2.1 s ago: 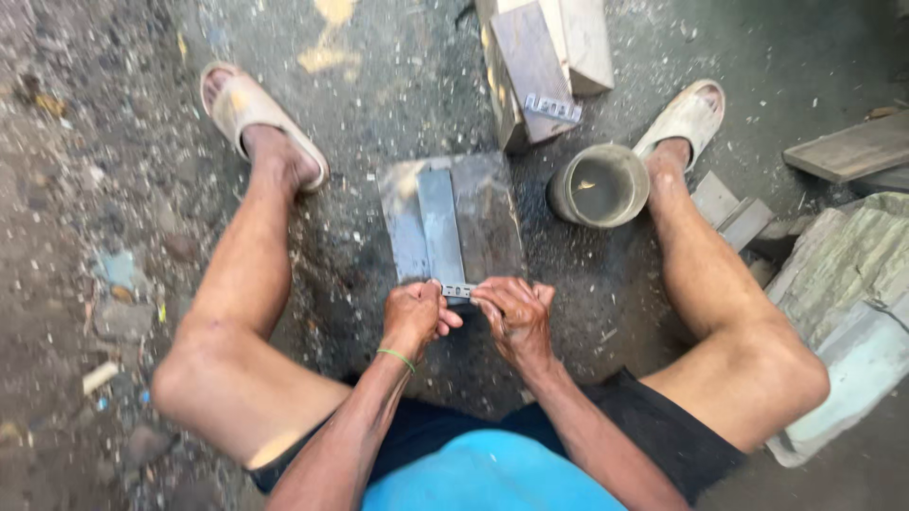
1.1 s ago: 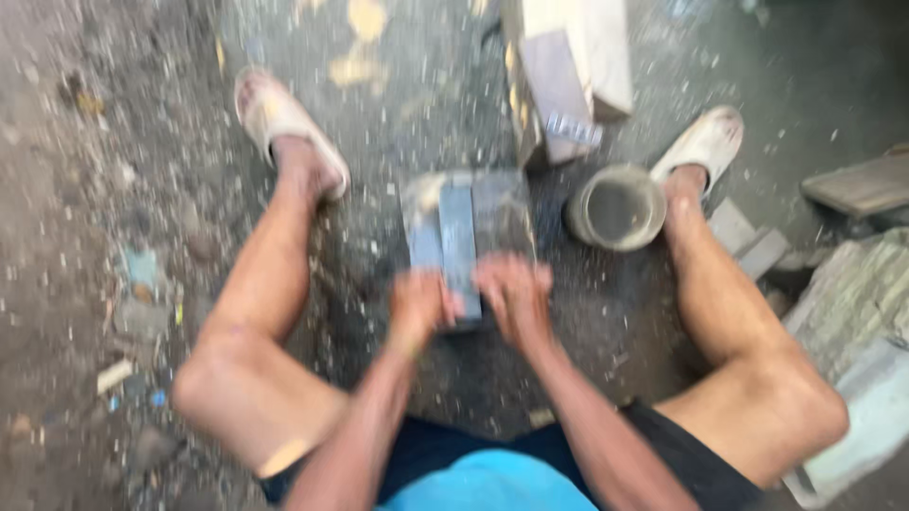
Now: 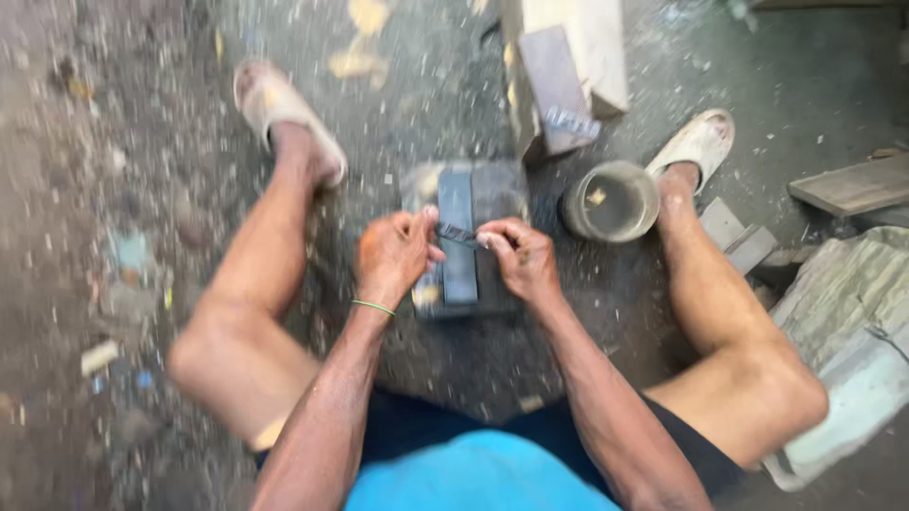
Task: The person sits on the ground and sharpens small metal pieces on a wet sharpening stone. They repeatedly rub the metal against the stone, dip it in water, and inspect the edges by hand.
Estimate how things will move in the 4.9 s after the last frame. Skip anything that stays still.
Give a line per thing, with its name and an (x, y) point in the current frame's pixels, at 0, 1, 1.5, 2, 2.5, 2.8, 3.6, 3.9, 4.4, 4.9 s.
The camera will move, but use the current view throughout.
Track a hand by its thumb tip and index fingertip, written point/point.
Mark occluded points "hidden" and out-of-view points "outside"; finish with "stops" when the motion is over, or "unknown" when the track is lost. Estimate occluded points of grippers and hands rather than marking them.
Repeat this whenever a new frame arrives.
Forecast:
small slotted metal planer blade: (459, 234) (467, 269) (478, 210) (466, 247) (472, 188) (462, 194) (460, 190) (462, 192) (462, 226) (474, 284)
left hand: (429, 213)/(424, 232) (454, 216)/(378, 178) (460, 225)/(390, 194) (454, 214)/(367, 176) (460, 203)/(380, 167) (452, 197)/(367, 159) (454, 213)/(377, 171) (456, 208)/(380, 171) (455, 210)/(389, 177) (446, 264)/(457, 240)
right hand: (486, 216)/(482, 212) (478, 238)/(493, 232) (488, 240)/(505, 244) (475, 232)/(493, 225) (485, 225)/(503, 226) (477, 229)/(495, 226) (479, 227)/(495, 219) (480, 237)/(497, 234) (476, 238)/(491, 245) (514, 281)/(497, 294)

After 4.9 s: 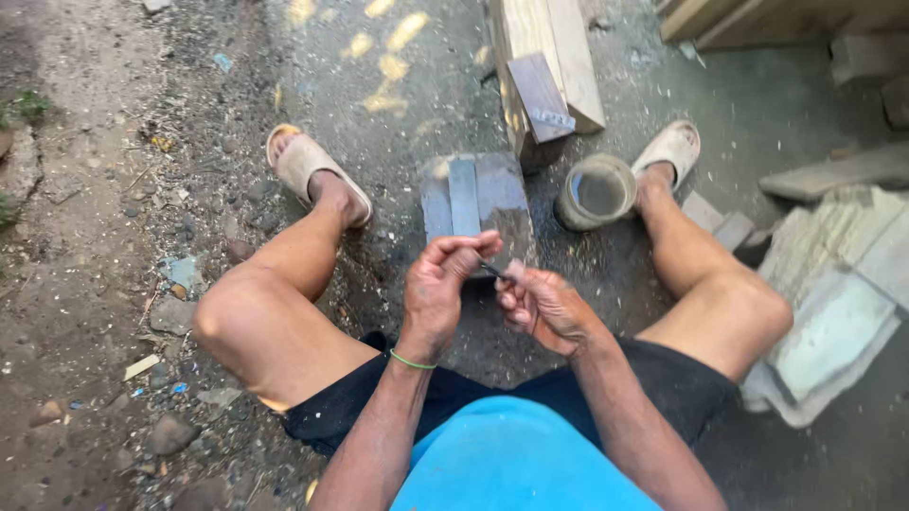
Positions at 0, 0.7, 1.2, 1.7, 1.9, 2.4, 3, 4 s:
small slotted metal planer blade: (490, 268) (524, 248) (558, 198) (587, 178) (598, 171) (511, 214) (495, 200) (507, 249)
left hand: (467, 248)/(474, 233) (521, 241)/(526, 225) (578, 195)/(565, 196) (614, 185)/(612, 187) (605, 178)/(608, 174) (504, 211)/(506, 203) (263, 204)/(251, 186) (482, 254)/(489, 250)
right hand: (523, 265)/(510, 278) (548, 262)/(546, 274) (589, 185)/(590, 194) (648, 144)/(644, 141) (627, 174)/(643, 159) (530, 221)/(528, 224) (505, 206)/(500, 205) (543, 234)/(530, 254)

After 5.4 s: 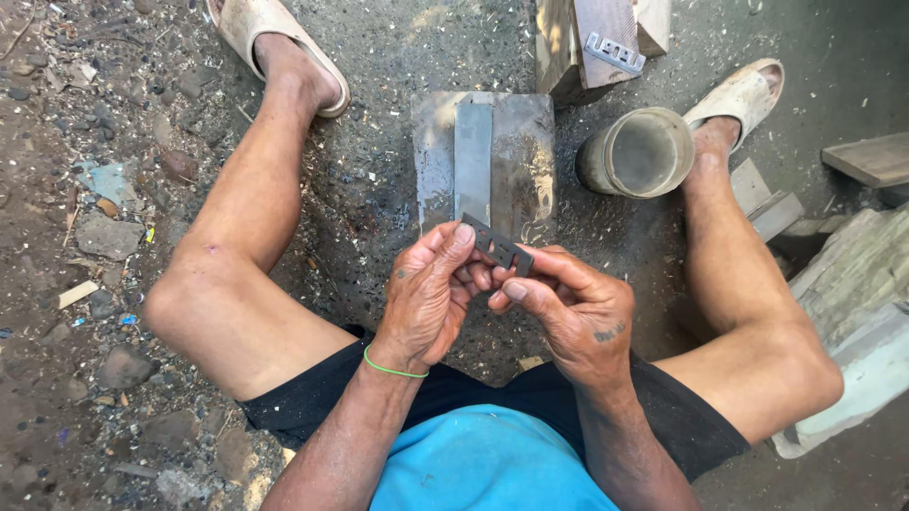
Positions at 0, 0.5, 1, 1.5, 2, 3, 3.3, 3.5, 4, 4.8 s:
small slotted metal planer blade: (496, 244) (532, 268) (484, 224) (462, 230) (472, 143) (469, 226) (463, 233) (460, 133) (453, 214) (462, 197)
left hand: (462, 232)/(480, 242) (495, 238)/(521, 251) (447, 222)/(471, 233) (436, 203)/(445, 228) (440, 217)/(444, 231) (451, 204)/(452, 226) (444, 198)/(452, 220) (441, 173)/(449, 198) (428, 188)/(439, 210) (441, 165)/(449, 189)
right hand: (516, 290)/(514, 257) (525, 324)/(544, 272) (514, 243)/(513, 240) (486, 230)/(483, 226) (495, 210)/(489, 205) (493, 216)/(490, 212) (489, 210)/(484, 207) (485, 179)/(482, 179) (477, 193)/(475, 191) (484, 183)/(482, 178)

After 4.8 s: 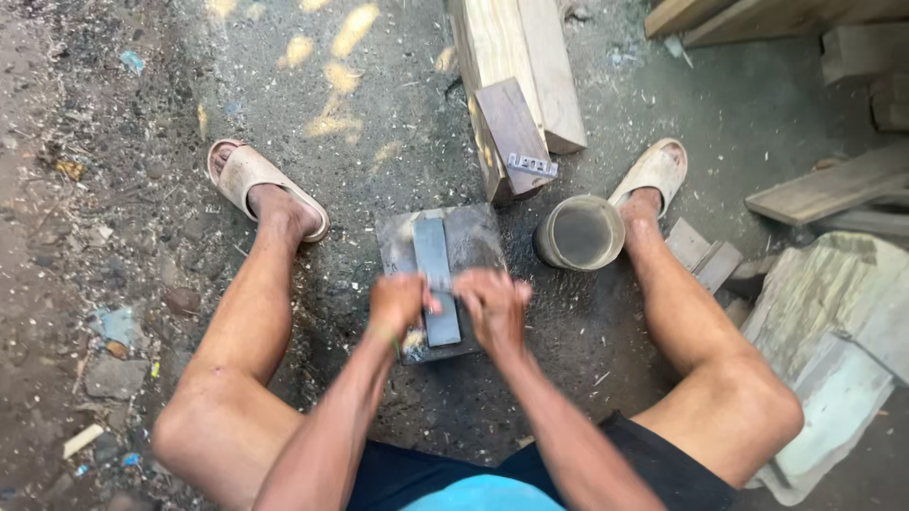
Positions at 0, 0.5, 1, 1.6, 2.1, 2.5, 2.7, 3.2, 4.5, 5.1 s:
small slotted metal planer blade: (440, 287) (438, 264) (436, 209) (444, 294) (432, 223) (438, 200) (442, 302) (444, 292) (458, 313) (439, 278)
left hand: (419, 260)/(429, 280) (413, 261)/(427, 278) (425, 296)/(435, 312) (422, 271)/(431, 290) (423, 270)/(429, 279) (424, 268)/(430, 280) (420, 280)/(432, 302) (417, 292)/(431, 310) (439, 309)/(450, 326) (418, 265)/(432, 288)
right hand: (457, 274)/(454, 270) (454, 262)/(452, 258) (464, 250)/(459, 244) (463, 285)/(458, 279) (460, 249)/(460, 249) (461, 247)/(459, 245) (461, 296)/(456, 289) (583, 191)/(579, 193) (473, 313)/(470, 304) (462, 286)/(459, 283)

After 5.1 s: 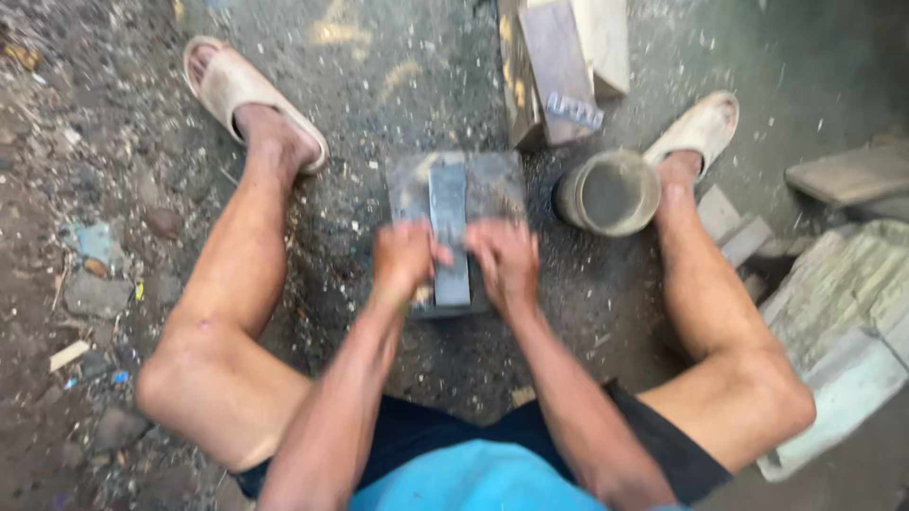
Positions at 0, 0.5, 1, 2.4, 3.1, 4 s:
small slotted metal planer blade: (449, 236) (446, 186) (434, 275) (454, 229) (453, 218) (435, 249)
left hand: (427, 220)/(441, 246) (430, 203)/(439, 229) (409, 249)/(423, 270) (451, 253)/(452, 269) (458, 259)/(458, 268) (415, 229)/(429, 258)
right hand: (474, 248)/(471, 244) (472, 227)/(470, 220) (458, 264)/(454, 258) (473, 251)/(476, 247) (479, 249)/(483, 252) (456, 253)/(454, 251)

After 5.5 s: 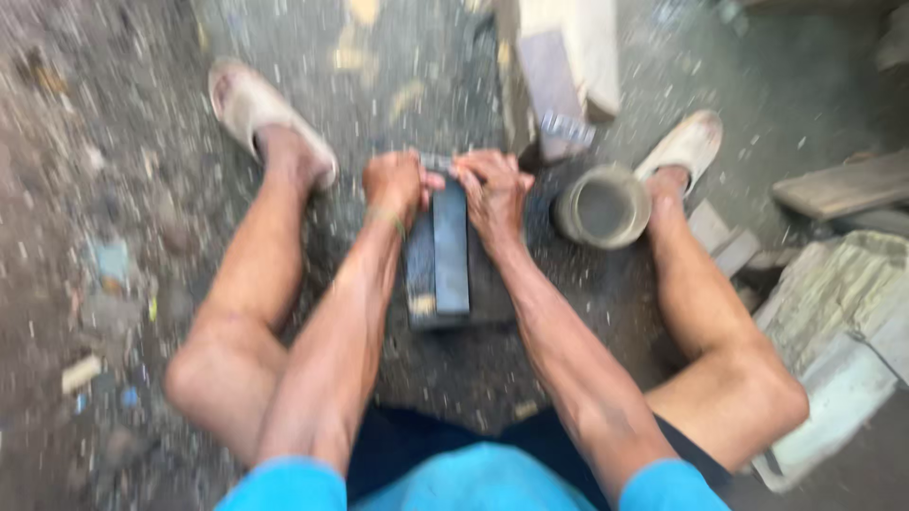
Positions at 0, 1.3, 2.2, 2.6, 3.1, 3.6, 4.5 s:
small slotted metal planer blade: (438, 163) (490, 300) (595, 190) (520, 219) (498, 315) (498, 367) (481, 360)
left hand: (412, 157)/(426, 181) (493, 312)/(476, 273) (515, 217)/(513, 203) (498, 199)/(494, 190) (477, 310)/(479, 298) (487, 369)/(485, 362) (460, 363)/(459, 358)
right hand: (462, 197)/(460, 192) (532, 305)/(519, 314) (608, 191)/(610, 192) (546, 241)/(545, 228) (515, 320)/(526, 307) (516, 367)/(527, 351) (511, 360)/(510, 347)

